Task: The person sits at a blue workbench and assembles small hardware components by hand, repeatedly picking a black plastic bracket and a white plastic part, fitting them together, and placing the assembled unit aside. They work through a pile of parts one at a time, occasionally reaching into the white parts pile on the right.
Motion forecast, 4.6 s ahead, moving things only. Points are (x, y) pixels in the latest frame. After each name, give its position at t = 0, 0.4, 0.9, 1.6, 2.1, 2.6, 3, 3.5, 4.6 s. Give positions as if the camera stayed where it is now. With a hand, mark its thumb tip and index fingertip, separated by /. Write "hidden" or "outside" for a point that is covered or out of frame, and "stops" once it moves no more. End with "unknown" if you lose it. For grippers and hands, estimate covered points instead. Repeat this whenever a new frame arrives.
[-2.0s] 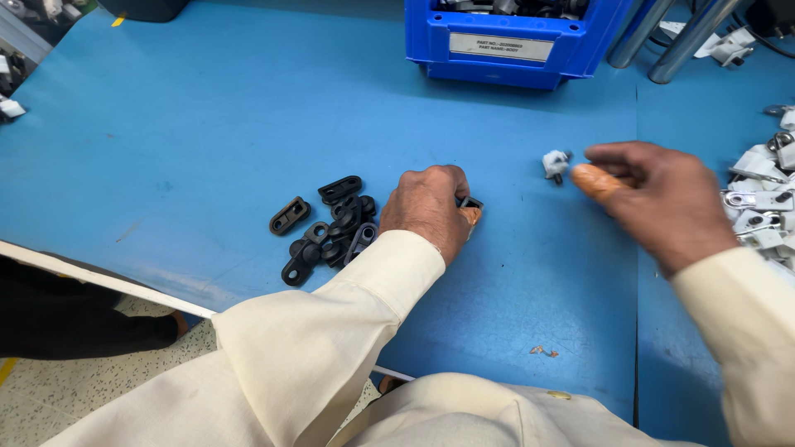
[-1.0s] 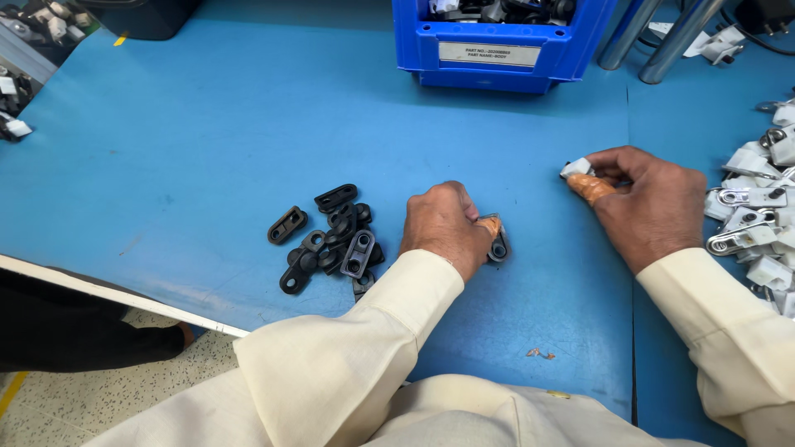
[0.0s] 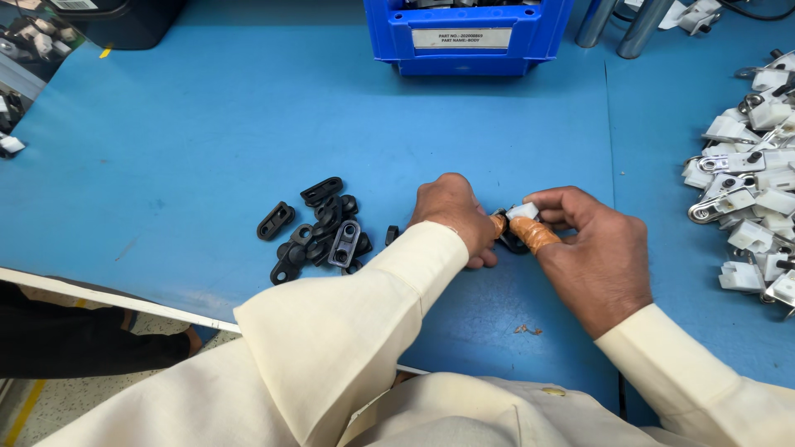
black oval plastic bracket: (512, 236) (506, 229) (501, 220) (495, 208) (503, 222) (505, 224) (497, 214) (491, 212) (474, 212)
white plastic part with metal tab: (523, 212) (516, 205) (508, 213) (509, 195) (505, 200) (509, 194) (503, 208) (500, 208) (485, 205)
left hand: (492, 225)/(480, 226) (484, 220)/(486, 230) (495, 219)/(480, 213) (494, 227)/(487, 229) (480, 217)/(490, 218) (492, 221)/(496, 222) (498, 225)/(493, 224) (498, 232)/(486, 231) (489, 224)/(489, 237)
right hand: (522, 224)/(528, 202) (515, 218)/(522, 195) (514, 223)/(505, 199) (521, 208)/(503, 184) (526, 206)/(500, 184) (512, 200)/(506, 191) (510, 196)/(507, 198) (501, 195)/(507, 194) (500, 181)/(500, 191)

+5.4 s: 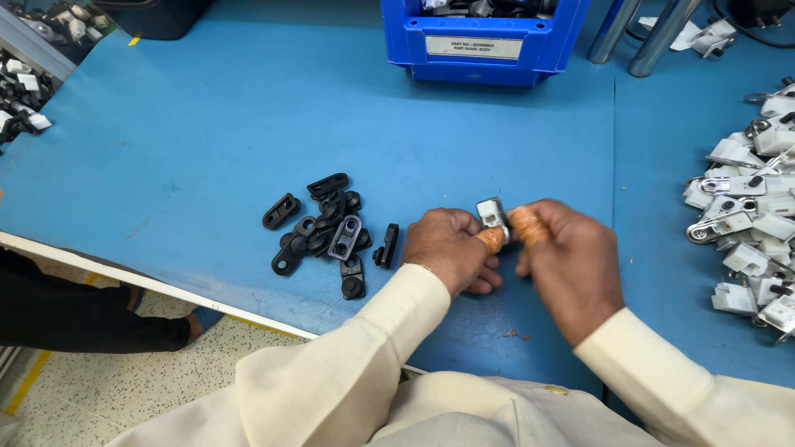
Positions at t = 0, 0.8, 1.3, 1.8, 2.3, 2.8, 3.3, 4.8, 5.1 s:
black oval plastic bracket: (493, 220) (503, 201) (507, 204) (530, 221) (526, 223) (537, 215) (530, 217) (537, 218) (526, 226)
white plastic part with metal tab: (491, 212) (503, 197) (506, 199) (522, 220) (527, 222) (541, 214) (535, 216) (528, 219) (520, 226)
left hand: (496, 235)/(492, 241) (502, 229)/(508, 230) (514, 227)/(516, 233) (517, 222)/(518, 208) (518, 239)/(510, 228) (538, 227)/(523, 218) (537, 223)/(517, 216) (528, 226)/(522, 226) (519, 233)/(509, 228)
right hand: (521, 224)/(514, 223) (531, 215)/(522, 230) (542, 213)/(533, 228) (565, 208)/(552, 224) (577, 190)/(566, 214) (590, 207)/(564, 212) (574, 210)/(552, 226) (552, 224)/(545, 212) (551, 224)/(539, 209)

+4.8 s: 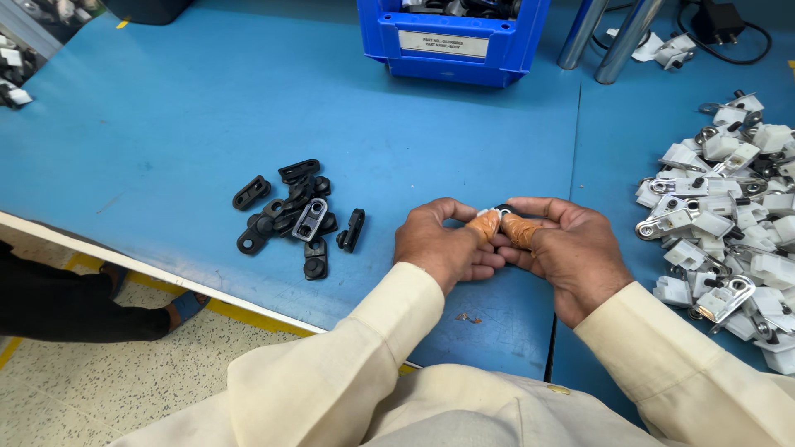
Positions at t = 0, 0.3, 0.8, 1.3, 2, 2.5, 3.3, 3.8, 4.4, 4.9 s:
black oval plastic bracket: (499, 214) (489, 221) outside hidden hidden hidden hidden hidden hidden hidden
white plastic part with metal tab: (491, 214) (483, 221) outside hidden hidden hidden hidden hidden hidden hidden
black oval plastic bracket: (299, 170) (299, 170) (299, 170) (315, 173) (418, 187) (452, 245) (455, 252) stops
white plastic part with metal tab: hidden hidden hidden hidden hidden (606, 222) (549, 213) (564, 207) (537, 207) (530, 233)
left hand: (489, 220)/(485, 220) (480, 226)/(474, 222) (392, 189)/(394, 190) (306, 179)/(303, 152) (410, 203)/(425, 171) (441, 242)/(453, 224) (443, 242)/(454, 226) (431, 248)/(439, 230) (435, 247)/(437, 235) (438, 242)/(437, 234)
right hand: (513, 219)/(508, 209) (512, 220)/(504, 206) (504, 0)/outside (484, 249)/(475, 238) (719, 190)/(760, 159) (675, 208)/(685, 186) (563, 203)/(557, 191) (555, 213)/(570, 193) (544, 214)/(551, 188) (524, 238)/(523, 219)

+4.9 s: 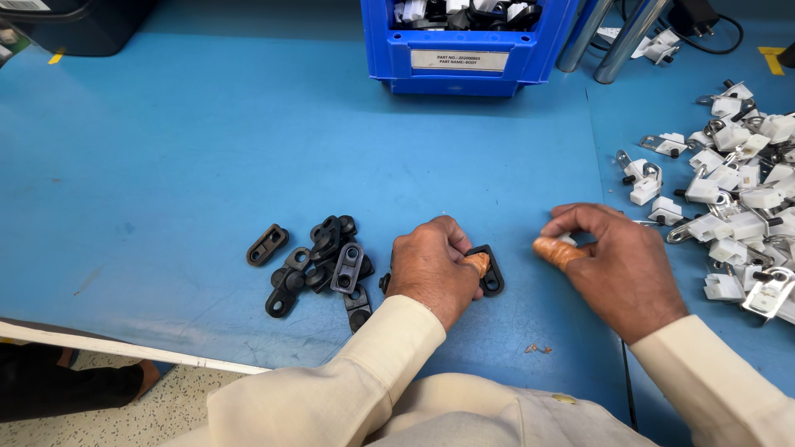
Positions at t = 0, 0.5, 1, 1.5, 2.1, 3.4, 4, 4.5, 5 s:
black oval plastic bracket: (488, 269) (489, 270) (529, 254) (535, 265) (530, 273) (520, 258) (516, 257) stops
white plastic part with metal tab: (559, 241) (549, 255) (562, 233) (549, 241) (534, 248) (531, 233) (527, 234) (523, 233) (512, 240)
left hand: (471, 264)/(469, 256) (469, 262)/(469, 253) (515, 243)/(503, 246) (509, 249)/(507, 259) (504, 250)/(507, 248) (500, 244)/(509, 248) (510, 254)/(502, 256) (508, 262)/(506, 264) (513, 260)/(512, 260)
right hand: (552, 247)/(548, 227) (541, 267)/(552, 234) (566, 256)/(562, 222) (551, 259)/(557, 226) (537, 259)/(532, 236) (537, 245)/(528, 221) (528, 241)/(526, 242) (512, 238)/(522, 239) (530, 239)/(530, 250)

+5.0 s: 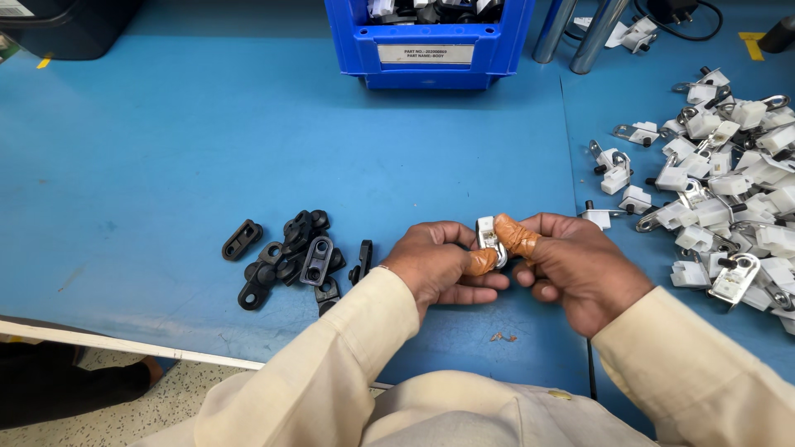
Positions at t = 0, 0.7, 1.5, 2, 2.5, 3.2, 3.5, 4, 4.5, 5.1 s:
black oval plastic bracket: (489, 245) (487, 236) (496, 237) (492, 214) (488, 217) (494, 217) (506, 236) (524, 233) (517, 227) (515, 223)
white plastic part with metal tab: (488, 232) (487, 232) (495, 229) (492, 209) (486, 208) (499, 212) (504, 231) (521, 233) (518, 229) (517, 222)
left hand: (488, 251)/(488, 252) (493, 251)/(485, 254) (493, 251)/(489, 247) (490, 235)/(491, 230) (490, 228)/(487, 229) (496, 236)/(493, 217) (500, 224)/(502, 217) (505, 236)/(507, 232) (518, 245)/(508, 231) (513, 243)/(505, 234)
right hand: (507, 231)/(508, 242) (515, 249)/(512, 231) (522, 253)/(515, 244) (516, 239)/(511, 239) (525, 227)/(511, 234) (521, 233)/(513, 236) (523, 235)/(515, 235) (546, 210)/(531, 223) (546, 213)/(540, 224) (543, 219)/(532, 226)

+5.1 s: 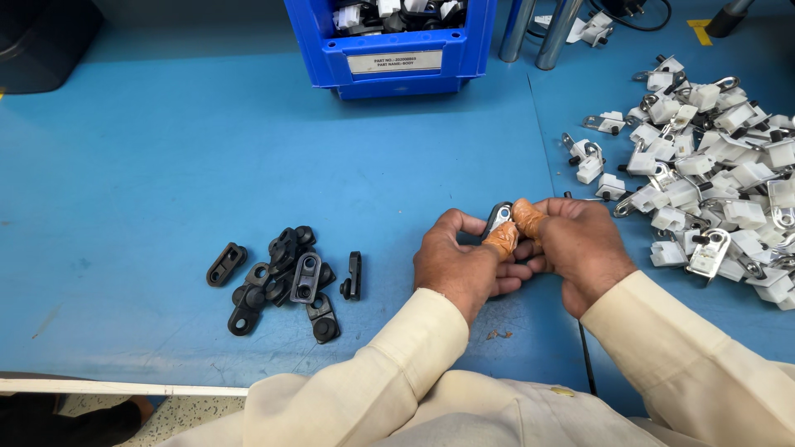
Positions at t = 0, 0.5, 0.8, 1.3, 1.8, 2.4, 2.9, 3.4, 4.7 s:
black oval plastic bracket: (499, 220) (503, 219) (502, 219) (497, 219) (499, 222) (514, 237) (492, 232) (436, 47) hidden
white plastic part with metal tab: (501, 219) (505, 218) (503, 217) (497, 216) (499, 221) (514, 234) (503, 228) (426, 44) hidden
brownish-black oval plastic bracket: (225, 263) (225, 263) (225, 263) (225, 263) (225, 263) (225, 263) (225, 263) (225, 263) (436, 214)
left hand: (500, 239)/(491, 231) (497, 239)/(491, 228) (496, 231)/(495, 231) (487, 230)/(490, 230) (486, 235)/(486, 234) (492, 236)/(501, 237) (491, 246)/(486, 230) (394, 207)/(374, 180) (438, 223)/(430, 223)
right hand: (525, 213)/(516, 221) (538, 224)/(524, 216) (532, 209)/(522, 224) (524, 221)/(512, 232) (519, 238)/(508, 238) (536, 230)/(526, 209) (532, 227)/(509, 217) (464, 28)/(444, 37) (575, 211)/(578, 178)

